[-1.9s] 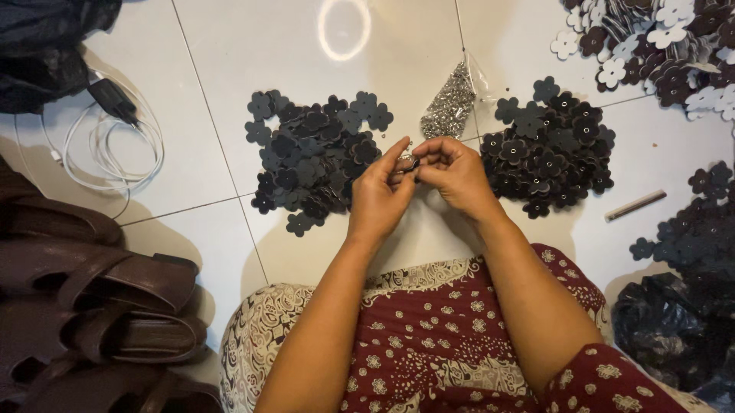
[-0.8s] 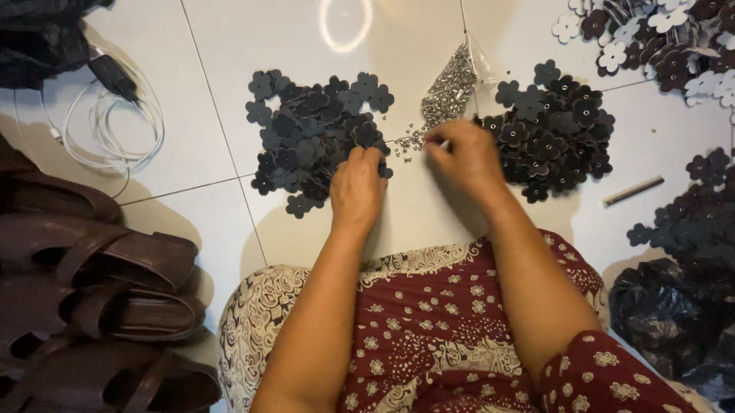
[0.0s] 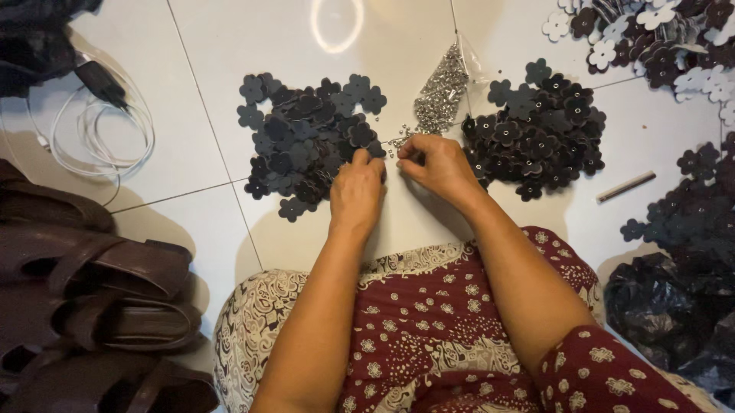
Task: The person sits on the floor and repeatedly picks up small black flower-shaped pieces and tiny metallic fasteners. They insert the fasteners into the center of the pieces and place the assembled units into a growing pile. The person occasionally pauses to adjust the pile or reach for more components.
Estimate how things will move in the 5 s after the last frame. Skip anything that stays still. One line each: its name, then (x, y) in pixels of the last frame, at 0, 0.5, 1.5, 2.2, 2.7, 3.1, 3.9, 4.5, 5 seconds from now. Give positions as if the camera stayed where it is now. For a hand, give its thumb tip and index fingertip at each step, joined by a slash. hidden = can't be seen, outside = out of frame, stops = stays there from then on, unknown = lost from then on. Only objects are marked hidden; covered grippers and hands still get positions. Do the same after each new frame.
black flower-shaped piece: (374, 150) (373, 150) (390, 147) (389, 146) (393, 146) (399, 146) (397, 149) (401, 145) (389, 148)
left hand: (380, 184)/(379, 172) (372, 173)/(374, 169) (381, 148)/(377, 131) (383, 148)/(374, 122) (387, 148)/(378, 120) (394, 151)/(386, 120) (396, 157)/(384, 114) (394, 155)/(369, 120) (389, 155)/(364, 114)
right hand: (401, 164)/(404, 155) (409, 154)/(401, 148) (404, 150)/(401, 141) (404, 152)/(399, 145) (403, 154)/(402, 145) (405, 152)/(412, 144) (404, 153)/(408, 140) (411, 151)/(416, 131) (401, 156)/(398, 147)

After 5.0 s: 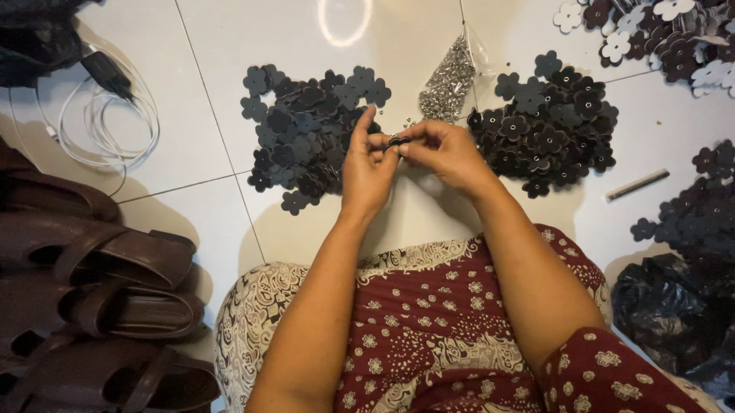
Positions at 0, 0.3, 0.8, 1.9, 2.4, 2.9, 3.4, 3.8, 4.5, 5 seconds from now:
black flower-shaped piece: (395, 142) (395, 149) (437, 121) hidden hidden hidden hidden hidden hidden hidden
black flower-shaped piece: hidden hidden hidden (380, 142) (368, 128) (390, 139) (394, 129) (396, 132) (397, 132) (405, 135)
left hand: (395, 150)/(370, 107) (391, 156)/(374, 112) (373, 143)/(363, 108) (387, 160)/(377, 127) (379, 152)/(381, 140) (379, 133)/(388, 125) (389, 133)/(395, 121) (389, 134)/(391, 117) (394, 136)/(393, 117) (400, 140)/(401, 117)
right hand: (407, 151)/(404, 141) (402, 156)/(404, 152) (449, 122)/(445, 117) (407, 158)/(411, 149) (409, 155)/(416, 149) (404, 139)/(402, 135) (403, 139)/(403, 129) (404, 138)/(406, 131) (406, 138)/(407, 131) (408, 138)/(410, 117)

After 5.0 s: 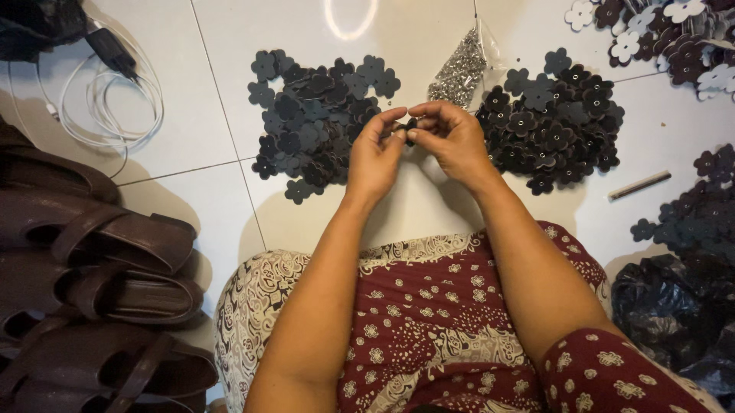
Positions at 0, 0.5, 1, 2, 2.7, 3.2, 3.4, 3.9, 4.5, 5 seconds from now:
black flower-shaped piece: (409, 130) (404, 134) (430, 123) hidden hidden hidden hidden hidden hidden hidden
black flower-shaped piece: hidden hidden hidden (378, 125) (385, 119) (401, 129) (404, 131) (402, 132) (406, 131) (410, 131)
left hand: (404, 134)/(406, 111) (400, 137)/(396, 109) (400, 143)/(395, 110) (386, 140)/(371, 115) (385, 131)/(377, 115) (396, 132)/(401, 119) (398, 136)/(402, 122) (397, 136)/(400, 124) (400, 137)/(402, 125) (403, 138)/(406, 126)
right hand: (412, 133)/(415, 112) (416, 134)/(411, 117) (446, 128)/(445, 106) (437, 132)/(440, 129) (414, 133)/(413, 128) (415, 133)/(414, 125) (415, 134)/(412, 125) (415, 142)/(413, 130) (417, 135)/(424, 115) (417, 137)/(425, 118)

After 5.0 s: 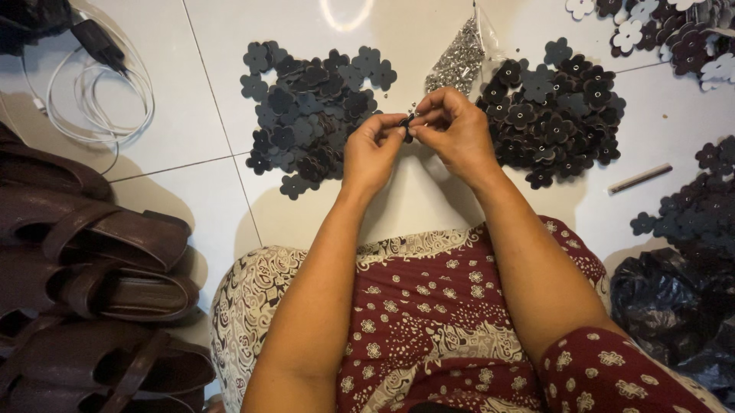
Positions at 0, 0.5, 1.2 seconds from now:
left hand: (401, 131)/(404, 119) (402, 133)/(407, 122) (400, 134)/(394, 100)

